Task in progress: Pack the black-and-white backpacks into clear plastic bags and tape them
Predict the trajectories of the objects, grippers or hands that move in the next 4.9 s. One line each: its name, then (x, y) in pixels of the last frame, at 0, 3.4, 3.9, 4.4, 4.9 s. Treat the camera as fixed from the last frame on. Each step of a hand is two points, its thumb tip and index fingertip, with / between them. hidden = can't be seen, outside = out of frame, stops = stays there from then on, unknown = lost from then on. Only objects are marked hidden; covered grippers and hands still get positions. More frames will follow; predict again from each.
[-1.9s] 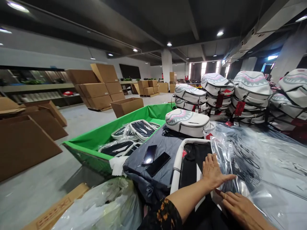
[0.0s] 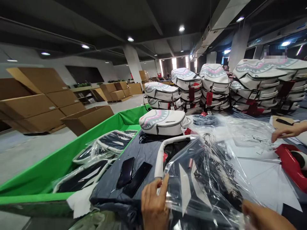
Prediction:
black-and-white backpack: (192, 182) (201, 178) (192, 159) stops
clear plastic bag: (206, 185) (202, 180) (196, 174) (193, 173) (194, 173)
left hand: (162, 189)/(167, 175) (184, 218)/(185, 215) (160, 220)/(171, 226) (226, 210)/(218, 205) (229, 220)/(224, 217)
right hand: (242, 212)/(240, 212) (223, 192)/(223, 189) (254, 203)/(259, 216) (237, 211)/(228, 201) (248, 228)/(233, 227)

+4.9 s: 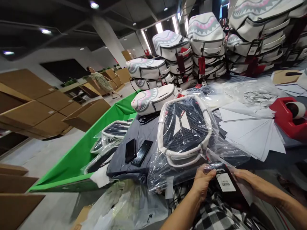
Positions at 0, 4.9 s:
clear plastic bag: (187, 141) (194, 146)
left hand: (218, 170)/(215, 169) (150, 180)/(146, 174)

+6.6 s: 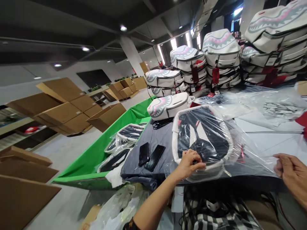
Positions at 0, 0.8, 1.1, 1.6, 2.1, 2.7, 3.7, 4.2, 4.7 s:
black-and-white backpack: (202, 139) (202, 141) (201, 141) (199, 141) (196, 143) (202, 140) (204, 140) (196, 145) (196, 145)
clear plastic bag: (212, 144) (212, 147) (209, 147) (203, 148) (201, 150) (208, 143) (210, 144) (201, 150) (201, 151)
piece of clear tape: hidden hidden hidden hidden outside (208, 155) hidden hidden hidden
left hand: (207, 165)/(201, 168) (204, 167)/(199, 170) (204, 168)/(197, 169) (206, 164)/(198, 170) (205, 163)/(198, 169) (203, 167)/(200, 169) (184, 165)/(182, 167) (185, 163)/(181, 167) (186, 164)/(182, 168)
right hand: (275, 155)/(272, 158) (279, 157)/(280, 160) (274, 155)/(278, 158) unknown

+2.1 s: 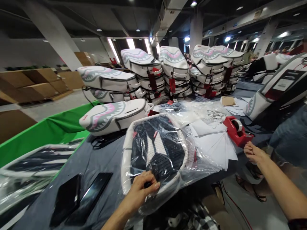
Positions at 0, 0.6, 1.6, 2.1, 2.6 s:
black-and-white backpack: (155, 155) (161, 151) (164, 149) (156, 156) (157, 156)
clear plastic bag: (162, 160) (168, 151) (171, 151) (163, 160) (163, 160)
piece of clear tape: (247, 144) (166, 168) hidden hidden hidden
piece of clear tape: hidden hidden hidden (246, 129) (253, 144)
left hand: (162, 180)/(155, 190) (161, 183)/(157, 188) (138, 191)/(136, 194) stops
right hand: (244, 134)/(253, 144) (171, 170)/(174, 166) unknown

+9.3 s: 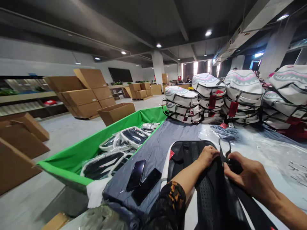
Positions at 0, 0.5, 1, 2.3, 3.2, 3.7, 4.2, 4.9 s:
black-and-white backpack with shark print: (204, 192) (211, 199) (201, 186) (209, 204) (204, 187) (204, 185) (201, 179) (198, 177)
left hand: (218, 156)/(221, 157) (226, 153)/(229, 144) unknown
right hand: (226, 163)/(229, 162) (222, 150)/(223, 148) (197, 150)/(198, 145) (200, 159)/(202, 155) (210, 149)/(207, 145) (209, 150)/(208, 146) unknown

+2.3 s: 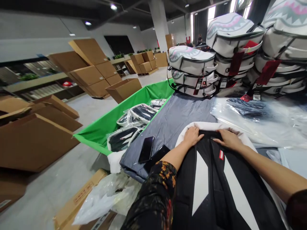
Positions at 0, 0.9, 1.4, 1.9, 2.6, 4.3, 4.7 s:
black-and-white backpack with shark print: (221, 182) (216, 165) (216, 163) (214, 159) (210, 156) (213, 184) (213, 179)
left hand: (203, 135)/(198, 134) (220, 147)/(215, 133) (218, 147)/(213, 131) (221, 146)/(214, 131) (218, 146)/(213, 133) (217, 150)/(217, 148) outside/(214, 219)
right hand: (214, 138)/(216, 134) (225, 128)/(223, 123) (224, 128)/(223, 124) unknown

